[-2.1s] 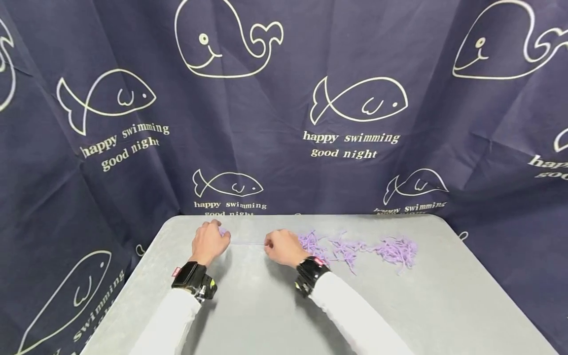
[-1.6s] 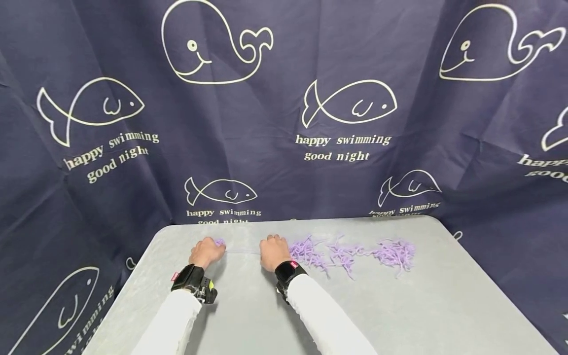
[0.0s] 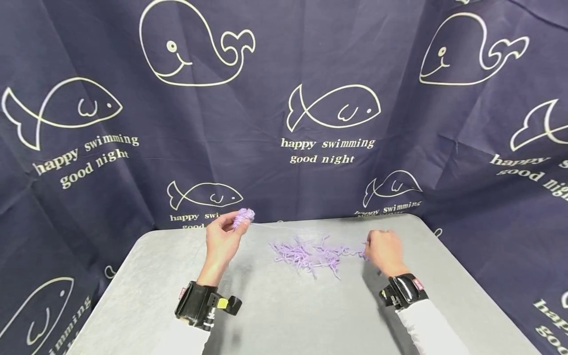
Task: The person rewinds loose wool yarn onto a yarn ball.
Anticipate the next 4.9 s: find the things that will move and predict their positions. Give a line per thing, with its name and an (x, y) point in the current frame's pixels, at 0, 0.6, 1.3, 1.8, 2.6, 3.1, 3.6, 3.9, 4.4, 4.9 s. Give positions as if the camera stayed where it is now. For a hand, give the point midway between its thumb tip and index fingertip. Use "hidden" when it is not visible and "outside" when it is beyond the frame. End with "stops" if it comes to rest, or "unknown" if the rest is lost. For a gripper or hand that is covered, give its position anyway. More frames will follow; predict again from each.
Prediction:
small purple yarn ball: (243, 217) (275, 221) (263, 220) (234, 218) (264, 220) (257, 216) (250, 214) (243, 217) (262, 264) (270, 239)
loose purple yarn: (330, 255) (340, 254) (339, 253) (323, 255) (332, 252) (327, 254) (327, 255) (329, 254) (316, 259) (322, 258)
left hand: (241, 220) (272, 223) (261, 221) (229, 220) (259, 221) (252, 217) (244, 215) (241, 218) (261, 264) (264, 240)
right hand: (364, 246) (280, 237) (281, 241) (340, 235) (284, 233) (269, 241) (267, 245) (273, 243) (289, 226) (280, 237)

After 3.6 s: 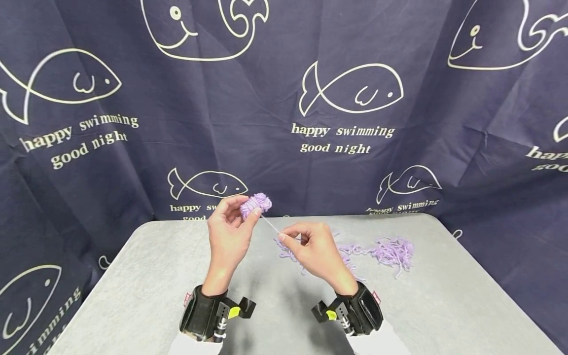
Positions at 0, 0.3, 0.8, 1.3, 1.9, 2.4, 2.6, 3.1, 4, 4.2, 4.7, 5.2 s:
small purple yarn ball: (257, 205) (249, 208) (269, 261) (280, 232) (262, 206) (272, 227) (287, 252) (277, 212) (226, 188) (253, 192) (272, 195) (264, 193)
loose purple yarn: (343, 253) (345, 252) (331, 257) (337, 257) (344, 249) (340, 248) (340, 251) (343, 249) (334, 254) (333, 253) (341, 251) (339, 251)
left hand: (251, 206) (246, 209) (268, 260) (273, 234) (257, 207) (272, 228) (284, 250) (272, 213) (221, 190) (246, 193) (266, 197) (259, 194)
right hand: (275, 240) (282, 238) (301, 220) (290, 231) (278, 238) (283, 229) (289, 223) (280, 237) (376, 235) (346, 222) (276, 213) (274, 220)

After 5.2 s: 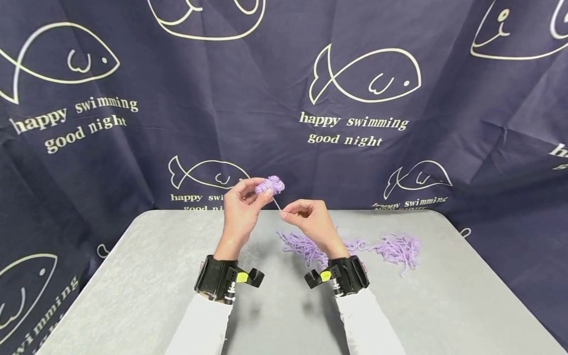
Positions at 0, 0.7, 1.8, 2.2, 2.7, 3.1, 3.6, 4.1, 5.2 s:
small purple yarn ball: (270, 186) (262, 203) (264, 184) (272, 206) (288, 233) (277, 192) (269, 189) (276, 216) (264, 184)
loose purple yarn: (346, 248) (333, 250) stops
left hand: (265, 187) (263, 203) (257, 188) (269, 207) (283, 234) (267, 194) (263, 190) (274, 216) (257, 189)
right hand: (279, 215) (289, 208) (282, 225) (292, 209) (305, 196) (286, 217) (278, 227) (294, 207) (281, 224)

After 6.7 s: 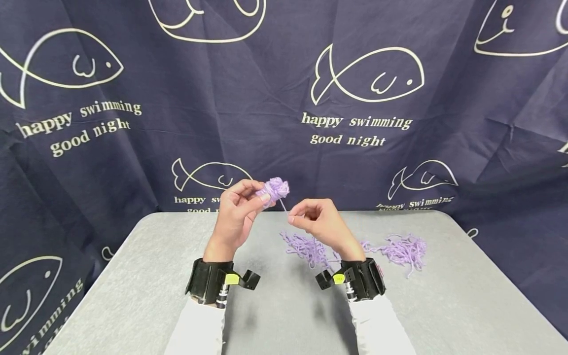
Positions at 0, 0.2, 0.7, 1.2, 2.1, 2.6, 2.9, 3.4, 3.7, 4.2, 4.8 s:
small purple yarn ball: (273, 190) (271, 187) (275, 202) (292, 236) (276, 191) (290, 221) (293, 222) (283, 197) (277, 191) (292, 227) (286, 194)
left hand: (260, 195) (261, 193) (271, 203) (286, 235) (269, 192) (284, 220) (285, 219) (270, 200) (270, 195) (287, 225) (273, 197)
right hand: (285, 219) (283, 223) (292, 210) (312, 192) (283, 219) (300, 201) (303, 197) (286, 218) (285, 218) (304, 197) (291, 214)

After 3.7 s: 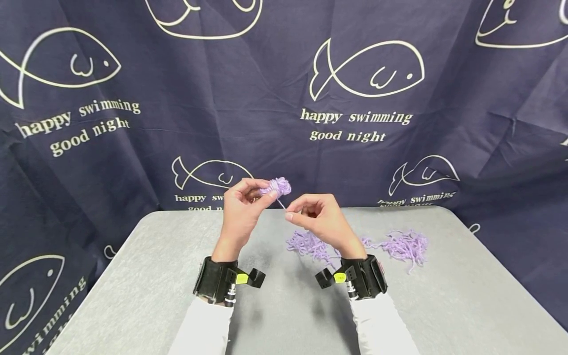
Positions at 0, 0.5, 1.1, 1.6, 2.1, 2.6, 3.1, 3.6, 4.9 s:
small purple yarn ball: (276, 188) (291, 224) (285, 192) (279, 196) (290, 226) (290, 217) (289, 198) (274, 189) (289, 197)
left hand: (270, 192) (287, 223) (272, 195) (273, 196) (286, 224) (280, 216) (275, 200) (271, 189) (280, 197)
right hand: (284, 215) (304, 194) (290, 211) (288, 213) (306, 192) (301, 196) (293, 206) (286, 212) (293, 208)

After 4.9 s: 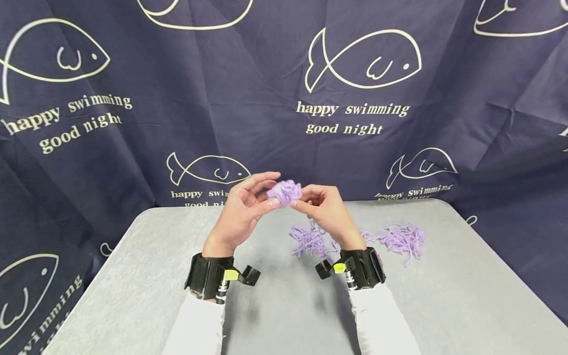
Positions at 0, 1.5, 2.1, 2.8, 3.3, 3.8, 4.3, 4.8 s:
small purple yarn ball: (285, 192) (284, 188) (285, 206) (282, 186) (284, 203) (298, 227) (280, 184) (285, 202)
left hand: (275, 192) (277, 193) (280, 208) (275, 191) (280, 205) (288, 225) (272, 189) (280, 205)

